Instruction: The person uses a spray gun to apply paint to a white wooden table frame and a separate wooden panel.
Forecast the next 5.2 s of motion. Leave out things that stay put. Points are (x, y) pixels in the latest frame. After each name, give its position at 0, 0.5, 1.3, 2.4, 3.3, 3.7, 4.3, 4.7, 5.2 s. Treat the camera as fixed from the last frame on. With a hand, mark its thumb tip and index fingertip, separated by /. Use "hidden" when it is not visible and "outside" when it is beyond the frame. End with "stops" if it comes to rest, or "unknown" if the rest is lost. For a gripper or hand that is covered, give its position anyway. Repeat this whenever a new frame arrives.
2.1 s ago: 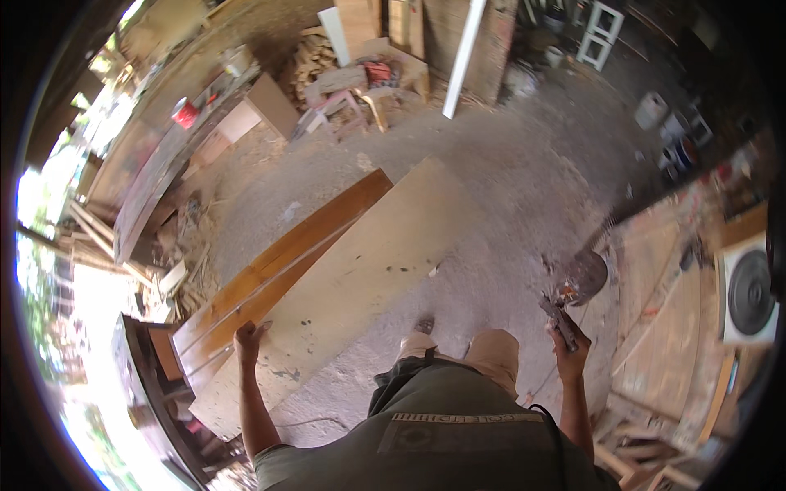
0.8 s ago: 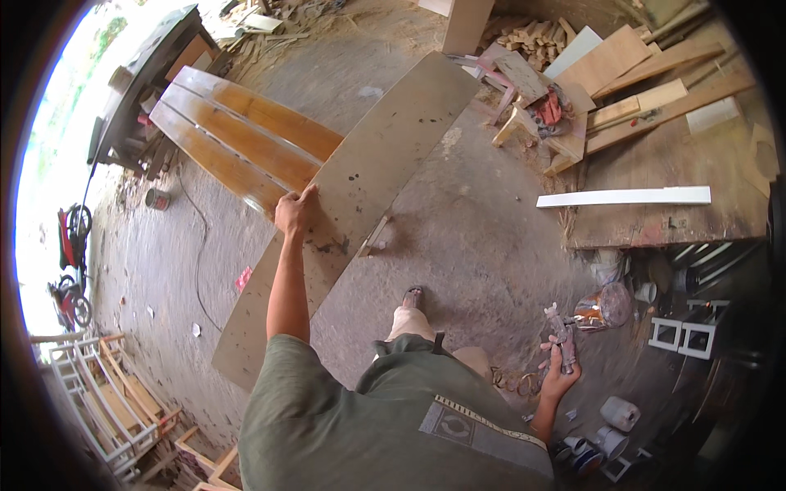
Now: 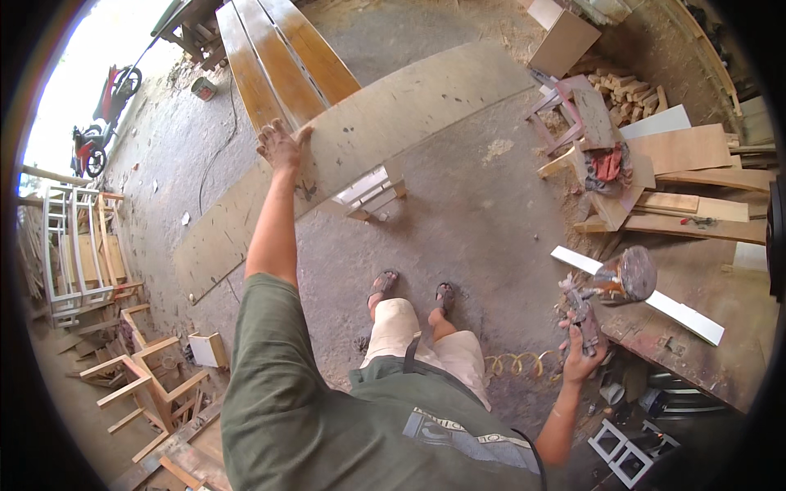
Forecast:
long paint-stained plywood panel: (348, 145) (347, 143) (283, 134) stops
metal spray gun with paint cup: (587, 301) (633, 222) (527, 279) (505, 253) (408, 233) (390, 239) (390, 231) (438, 212) (423, 214)
yellow coiled air hose: (516, 365) (525, 335) (471, 335) (476, 311) (404, 290) (389, 284) (394, 285) (410, 270) (406, 273)
left hand: (312, 127)/(279, 121) (307, 131)/(289, 114) (313, 210)/(304, 186) (375, 281)/(370, 270) (401, 290)/(397, 282) (408, 280)/(403, 267) stops
right hand: (575, 327)/(585, 307) (622, 253)/(632, 231) (514, 300)/(526, 284) (499, 276)/(506, 256) (412, 255)/(412, 238) (390, 256)/(392, 240) (385, 242)/(388, 228) (428, 220)/(431, 212) (413, 225)/(421, 211)

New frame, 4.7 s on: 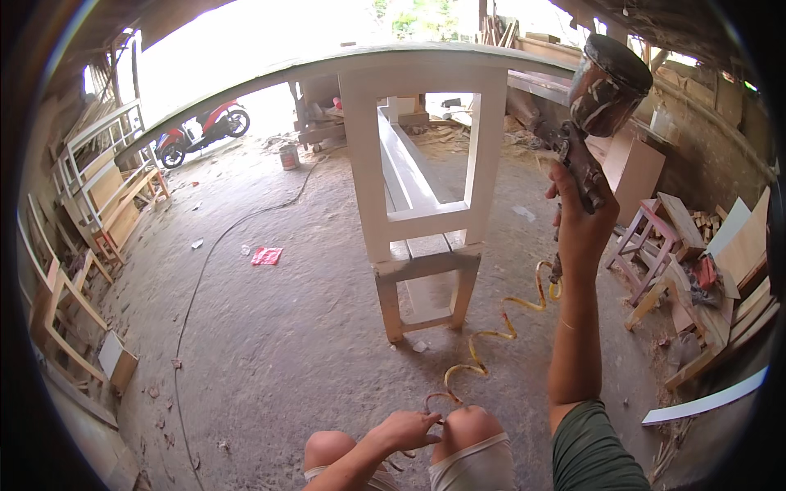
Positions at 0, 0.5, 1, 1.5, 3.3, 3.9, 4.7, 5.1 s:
metal spray gun with paint cup: (577, 137) (551, 137) (450, 163) (410, 235) (448, 75) (554, 66) (539, 103) (442, 112)
yellow coiled air hose: (479, 350) (470, 349) (412, 367) (408, 410) (419, 402) (477, 387) (460, 386) (412, 399)
left hand: (438, 440)/(437, 420) (424, 438)/(433, 417) (396, 385)/(393, 388) (338, 220)/(362, 265) (407, 357)/(377, 323) (412, 364)/(392, 332) (412, 367)/(399, 339) (409, 367)/(397, 342)
right hand: (558, 163)/(559, 163) (529, 172)/(543, 152) (431, 215)/(437, 181) (418, 299)/(416, 252) (425, 113)/(433, 113) (541, 86)/(545, 103) (518, 135)/(523, 135) (428, 166)/(435, 159)

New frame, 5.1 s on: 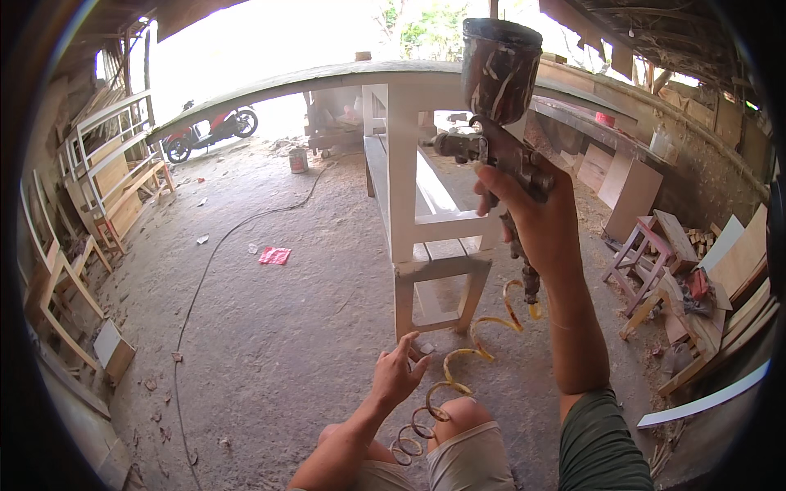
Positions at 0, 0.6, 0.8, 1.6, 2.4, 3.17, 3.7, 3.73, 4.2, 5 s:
metal spray gun with paint cup: (495, 133) (490, 319) (470, 339) (528, 279) (477, 210) (524, 198) (529, 218) (530, 221) (483, 336) (515, 316)
yellow coiled air hose: (461, 368) (437, 413) (438, 416) (464, 405) (451, 385) (475, 389) (475, 392) (473, 392) (436, 424) (462, 420)
left hand: (427, 360)/(417, 336) (417, 344)/(438, 355) (405, 342)/(433, 352) (451, 380)/(445, 382) (439, 384)/(444, 377) (443, 381)/(449, 376) (442, 378)/(446, 372) (443, 376)/(445, 372) (414, 338)/(441, 350) (441, 359)/(447, 362)
right hand: (483, 174)/(484, 169) (481, 356)/(487, 323) (465, 380)/(469, 347) (508, 298)/(515, 274) (460, 219)/(466, 228) (507, 203)/(513, 209) (510, 231)/(516, 234) (510, 235)/(516, 239) (467, 368)/(480, 331) (499, 345)/(503, 331)

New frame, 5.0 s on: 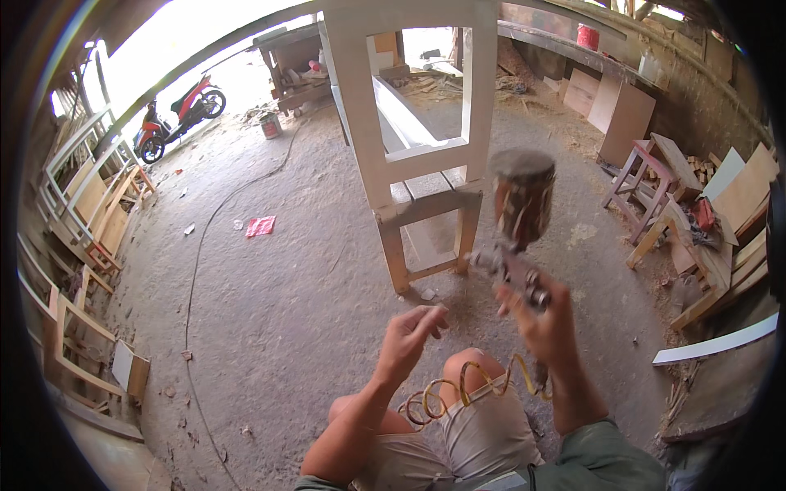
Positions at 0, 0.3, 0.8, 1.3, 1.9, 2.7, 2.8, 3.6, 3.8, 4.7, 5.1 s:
metal spray gun with paint cup: (515, 255) (529, 174) (465, 201) (544, 180) (467, 262) (478, 280) (485, 268) (528, 86) (518, 87) (513, 86) (529, 42)
yellow coiled air hose: (467, 384) (474, 368) (457, 368) (469, 364) (453, 386) (460, 395) (475, 395) (547, 299) (543, 287) (537, 293) (543, 270)
left hand: (436, 312)/(445, 314) (448, 333)/(442, 330) (442, 336)/(433, 336) (447, 334)/(437, 335) (395, 290)/(433, 293) (412, 279)/(435, 268) (411, 272)/(435, 257) (414, 406)/(406, 380) (439, 419)/(427, 391) (423, 410)/(409, 398) (415, 401)/(410, 391)
right hand: (499, 292)/(502, 274) (505, 198)/(512, 194) (452, 227)/(456, 221) (523, 200)/(530, 192) (464, 301)/(465, 273) (471, 321)/(468, 301) (477, 307)/(471, 288) (516, 123)/(515, 91) (506, 122)/(503, 93) (506, 116)/(499, 99) (516, 70)/(509, 61)

